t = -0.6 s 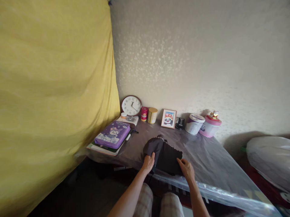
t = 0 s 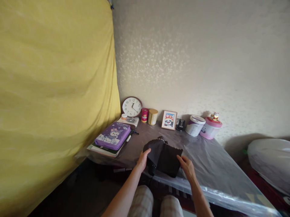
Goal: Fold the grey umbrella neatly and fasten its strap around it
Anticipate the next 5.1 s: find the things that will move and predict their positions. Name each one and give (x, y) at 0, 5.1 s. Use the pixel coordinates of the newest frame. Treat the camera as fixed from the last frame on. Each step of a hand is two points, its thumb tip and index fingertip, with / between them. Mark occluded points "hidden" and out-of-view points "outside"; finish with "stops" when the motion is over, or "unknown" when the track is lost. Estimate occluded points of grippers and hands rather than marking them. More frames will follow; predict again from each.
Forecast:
right hand: (177, 155)/(180, 163) (175, 160)/(174, 163)

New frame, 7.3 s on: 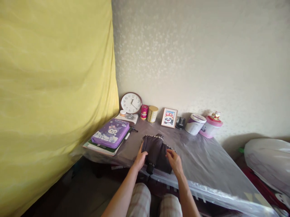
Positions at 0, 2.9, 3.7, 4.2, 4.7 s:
right hand: (168, 152)/(165, 150) (171, 156)/(169, 153) (167, 157)/(169, 155) (161, 150)/(162, 153) (163, 147)/(163, 141)

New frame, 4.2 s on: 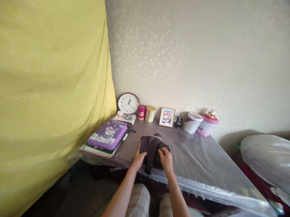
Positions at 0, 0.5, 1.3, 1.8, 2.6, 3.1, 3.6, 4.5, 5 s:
right hand: (159, 149)/(159, 152) (161, 147)/(160, 141) (153, 150)/(148, 145) (168, 158)/(168, 154) (167, 157)/(167, 155) (166, 155)/(169, 150) (158, 149)/(159, 145) (160, 152)/(157, 147) (168, 158)/(167, 155)

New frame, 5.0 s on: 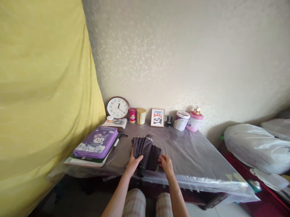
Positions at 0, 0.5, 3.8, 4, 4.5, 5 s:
dark grey folding umbrella: (145, 154) (145, 155) (154, 150) (156, 150) (155, 152) (154, 152)
right hand: (161, 157)/(160, 155) (159, 157)/(160, 155) (159, 136)/(157, 137) (162, 135)/(157, 137) (158, 136)/(156, 137) (157, 135)/(154, 138)

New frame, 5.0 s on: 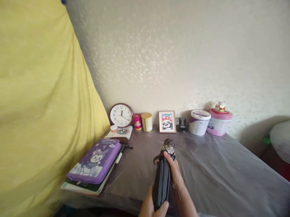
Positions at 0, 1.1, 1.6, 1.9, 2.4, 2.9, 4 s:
dark grey folding umbrella: (163, 177) (162, 174) (160, 176) (157, 180) (153, 184) (143, 179) (134, 187)
left hand: (167, 200)/(160, 184) (161, 195)/(160, 166) (161, 185)/(155, 158) (165, 188)/(151, 157) (161, 185)/(162, 176) (150, 179)/(150, 180) (142, 187)/(139, 161)
right hand: (165, 152)/(162, 155) (164, 153)/(165, 152) (163, 153)/(159, 153) (163, 153)/(156, 154) (166, 156)/(155, 153) (158, 170)/(157, 174) (144, 166)/(149, 174)

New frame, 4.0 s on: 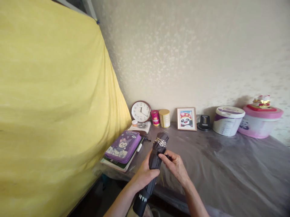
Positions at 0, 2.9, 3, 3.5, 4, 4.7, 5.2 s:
dark grey folding umbrella: (152, 169) (155, 170) (157, 173) (173, 175) (181, 166) (181, 158) (176, 158)
left hand: (158, 170)/(156, 151) (150, 208)/(148, 173) (154, 208)/(153, 174) (174, 204)/(173, 188) (182, 186)/(173, 165) (179, 171)/(175, 152) (175, 170)/(170, 152)
right hand: (160, 155)/(165, 162) (163, 147)/(158, 149) (167, 145)/(160, 147) (186, 149)/(178, 149) (184, 154)/(189, 148) (181, 150)/(190, 144) (179, 149)/(183, 152)

